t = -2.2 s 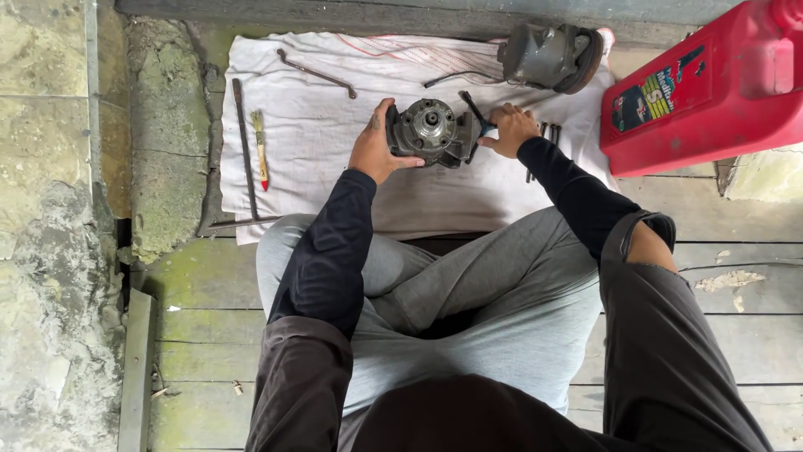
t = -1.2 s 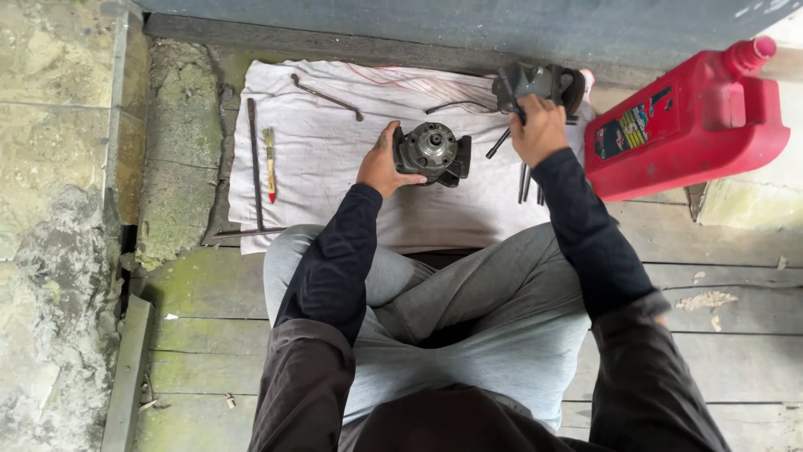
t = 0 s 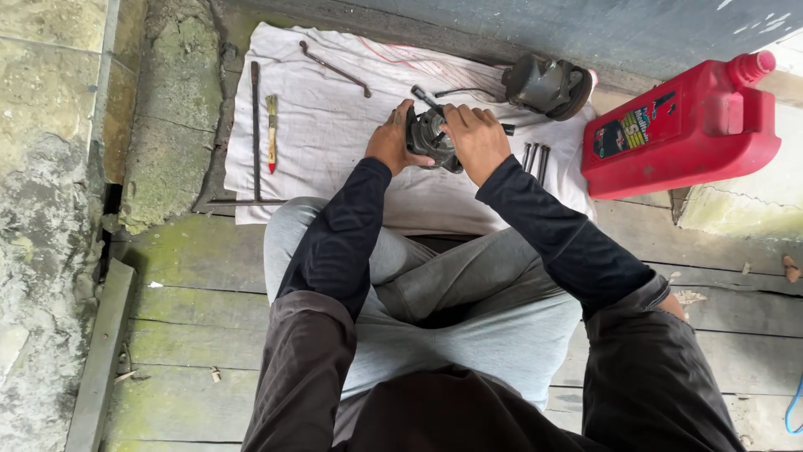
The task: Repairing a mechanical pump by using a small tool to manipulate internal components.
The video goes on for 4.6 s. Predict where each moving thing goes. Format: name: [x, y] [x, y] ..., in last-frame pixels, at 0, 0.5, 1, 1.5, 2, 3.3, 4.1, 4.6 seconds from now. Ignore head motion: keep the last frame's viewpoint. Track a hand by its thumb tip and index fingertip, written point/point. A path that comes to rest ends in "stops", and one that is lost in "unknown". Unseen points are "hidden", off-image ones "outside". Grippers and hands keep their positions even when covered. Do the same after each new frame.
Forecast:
black Y-shaped socket wrench with blue hub: [459, 122] [474, 111] [470, 121] [467, 111] [468, 117] [461, 121] [472, 121] [465, 115]
right hand: [442, 123]/[447, 107] [460, 125]/[444, 121] [472, 132]/[468, 129] [470, 134]/[461, 130] [471, 124]/[451, 120] [477, 129]/[454, 108] [488, 121]/[465, 116] [472, 130]/[461, 117]

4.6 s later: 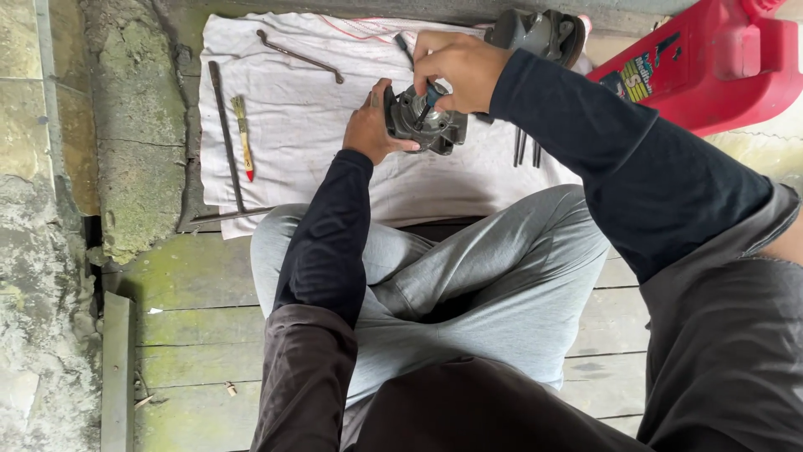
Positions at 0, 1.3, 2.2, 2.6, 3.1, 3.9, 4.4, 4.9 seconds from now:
right hand: [443, 107]/[428, 94] [414, 90]/[425, 74] [439, 94]/[430, 113] [432, 105]/[421, 80] [429, 96]/[423, 76] [421, 102]/[424, 90] [456, 97]/[435, 103] [440, 97]/[421, 67]

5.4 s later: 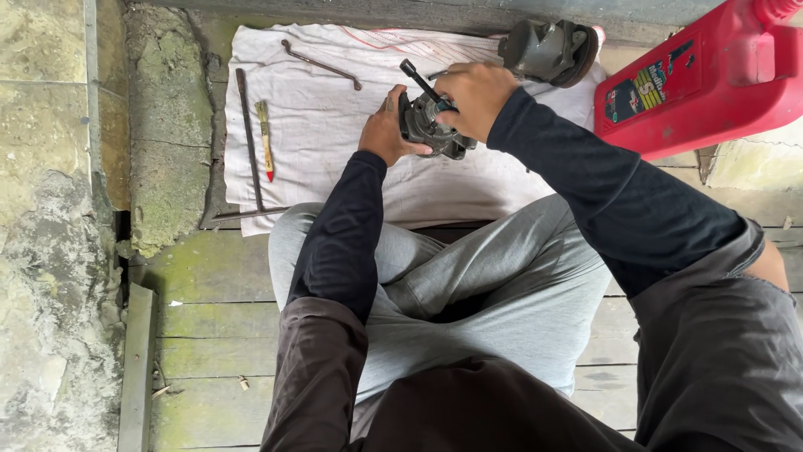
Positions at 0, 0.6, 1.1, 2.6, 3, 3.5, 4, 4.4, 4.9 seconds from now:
right hand: [446, 112]/[447, 93] [439, 94]/[436, 61] [449, 97]/[441, 81] [466, 92]/[445, 104] [470, 104]/[447, 91] [436, 108]/[437, 95] [450, 117]/[437, 100] [457, 104]/[445, 115] [464, 106]/[450, 102]

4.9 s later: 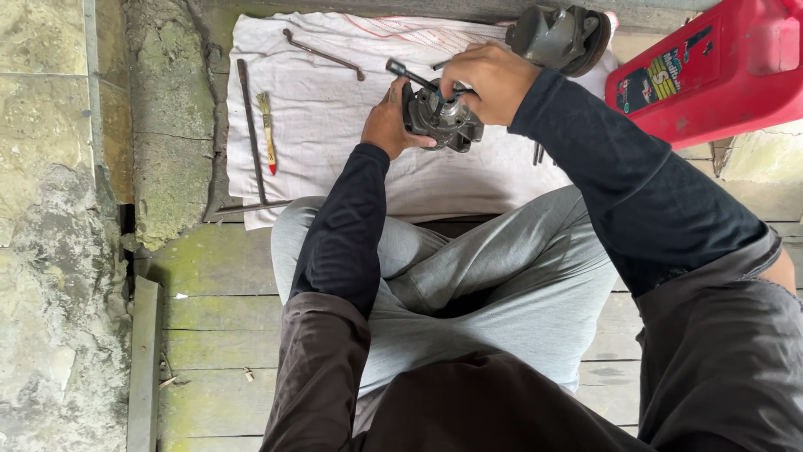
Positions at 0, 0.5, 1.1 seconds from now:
right hand: [471, 96]/[456, 92] [453, 106]/[441, 99] [476, 85]/[448, 97]

